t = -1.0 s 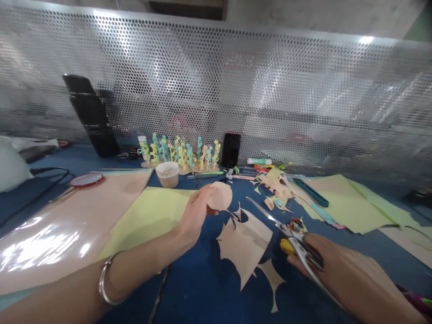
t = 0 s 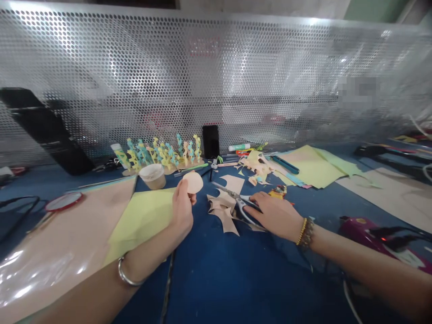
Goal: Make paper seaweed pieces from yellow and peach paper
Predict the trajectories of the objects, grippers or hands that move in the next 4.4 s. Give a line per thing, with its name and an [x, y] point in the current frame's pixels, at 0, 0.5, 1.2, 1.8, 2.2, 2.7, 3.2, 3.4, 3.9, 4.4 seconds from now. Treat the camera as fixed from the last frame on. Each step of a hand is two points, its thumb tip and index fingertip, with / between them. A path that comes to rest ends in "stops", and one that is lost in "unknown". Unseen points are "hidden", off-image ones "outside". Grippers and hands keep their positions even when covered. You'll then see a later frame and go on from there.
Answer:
silver scissors: [243, 205] [248, 205] [250, 203] [264, 205] stops
peach paper circle: [192, 183] [214, 186] [205, 179] [205, 168] hidden hidden hidden hidden hidden hidden
small yellow paper sheet: [149, 212] [149, 212] [149, 212] [149, 212] [149, 212] [168, 211] [129, 155] [187, 184] [211, 183] [203, 191]
left hand: [190, 179]/[196, 179] [213, 187]/[213, 185] [201, 181]/[203, 183] [202, 169]/[202, 171] [226, 195]/[218, 177] [171, 223]/[168, 204] [112, 170]/[119, 177] [168, 205]/[168, 186] [193, 200]/[193, 188] [195, 215]/[197, 190]
right hand: [246, 205]/[252, 205] [242, 200]/[248, 200] [258, 213]/[257, 214] [276, 221]/[266, 212] [278, 226]/[265, 215] [271, 228]/[264, 214] unknown

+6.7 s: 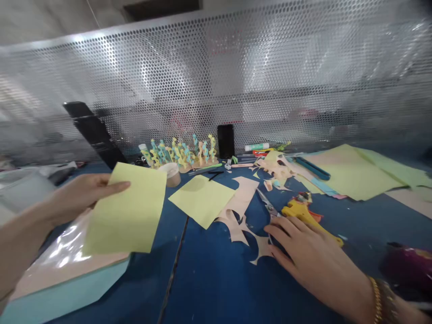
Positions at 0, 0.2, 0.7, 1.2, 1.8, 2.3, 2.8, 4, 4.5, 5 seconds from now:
long yellow paper sheet: [128, 209] [148, 187] [203, 183] [201, 215] [211, 213] [220, 224] [221, 223] [220, 229] [205, 257] [207, 255]
left hand: [135, 189]/[135, 188] [139, 175]/[144, 171] [191, 180]/[192, 177] [199, 213]/[207, 209] [197, 237]/[196, 205] [199, 249]/[211, 242] [199, 249]/[208, 245] [203, 249]/[207, 225] [204, 241]/[201, 215] [214, 238]/[213, 222]
right hand: [273, 242]/[265, 233] [279, 233]/[271, 225] [248, 243]/[238, 236] [246, 252]/[237, 241] [268, 249]/[247, 241] [265, 249]/[261, 258] [257, 252]/[251, 244] [259, 260]/[251, 260] [251, 280]/[254, 287] [252, 283]/[251, 287]

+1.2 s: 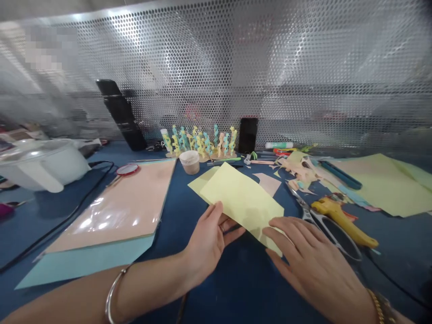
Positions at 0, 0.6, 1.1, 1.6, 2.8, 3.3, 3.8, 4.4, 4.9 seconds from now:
long yellow paper sheet: [243, 202] [247, 203] [255, 213] [254, 211] [252, 216] [238, 238] [245, 239] [264, 205] [221, 166]
left hand: [224, 202]/[232, 199] [222, 225]/[223, 194] [221, 236]/[233, 232] [221, 236]/[229, 233] [225, 236]/[228, 214] [225, 229]/[221, 204] [238, 228]/[234, 212] [233, 192]/[229, 192] [209, 178]/[202, 180]
right hand: [274, 247]/[264, 235] [294, 247]/[270, 237] [291, 248]/[285, 255] [283, 248]/[274, 240] [287, 257]/[275, 255] [279, 274]/[278, 281] [283, 278]/[277, 280] [292, 239]/[280, 230] [275, 263]/[264, 246]

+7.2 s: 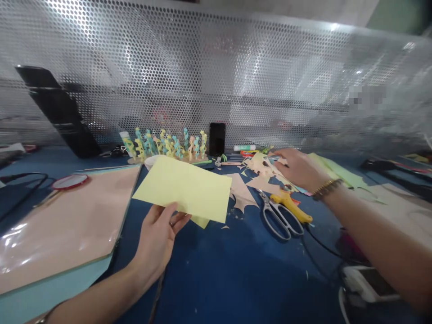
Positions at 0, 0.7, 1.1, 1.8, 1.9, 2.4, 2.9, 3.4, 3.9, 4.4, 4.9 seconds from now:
long yellow paper sheet: [185, 189] [193, 198] [224, 212] [228, 229] [226, 228] stops
left hand: [182, 202]/[176, 200] [185, 205]/[180, 194] [222, 250]/[209, 264] [203, 260]/[215, 257] [206, 260]/[212, 255] [205, 249]/[207, 253] [203, 242]/[195, 251] [202, 243]/[192, 253] [200, 242]/[193, 250] [192, 243]/[221, 242] [181, 244]/[212, 249]
right hand: [274, 161]/[272, 154] [245, 174]/[244, 167] [252, 239]/[241, 242] [253, 252]/[245, 257] [255, 251]/[247, 255] [250, 247]/[249, 252] [249, 242]/[257, 250] [249, 241]/[255, 250] [248, 242]/[255, 249] [249, 243]/[244, 240] [259, 248]/[234, 252]

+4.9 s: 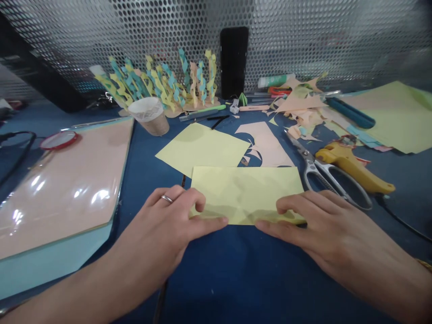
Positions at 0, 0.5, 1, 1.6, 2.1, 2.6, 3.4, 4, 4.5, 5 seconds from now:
long yellow paper sheet: [246, 194] [248, 196] [249, 195] [246, 194] [246, 195] [251, 197] [249, 193] [229, 129] [234, 118] [208, 110]
left hand: [185, 217]/[228, 222] [190, 231]/[223, 224] [227, 288]/[255, 253] [229, 285]/[261, 248] [246, 304]/[276, 252] [208, 291]/[232, 238] [228, 171]/[216, 170] [215, 149]/[221, 150] [198, 139]/[206, 131] [212, 145]/[214, 151]
right hand: [296, 227]/[258, 228] [299, 228]/[256, 226] [305, 236]/[260, 226] [327, 227]/[287, 232] [366, 225]/[325, 225] [328, 246]/[281, 241] [311, 241]/[280, 239] [241, 155]/[243, 127] [290, 28]/[279, 38] [232, 100]/[227, 98]

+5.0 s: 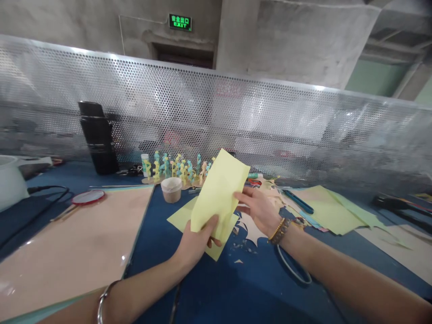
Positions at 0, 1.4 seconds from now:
silver scissors: [289, 261] [286, 219]
long yellow paper sheet: [220, 195] [208, 189]
right hand: [232, 193]/[230, 190] [273, 227]/[272, 230]

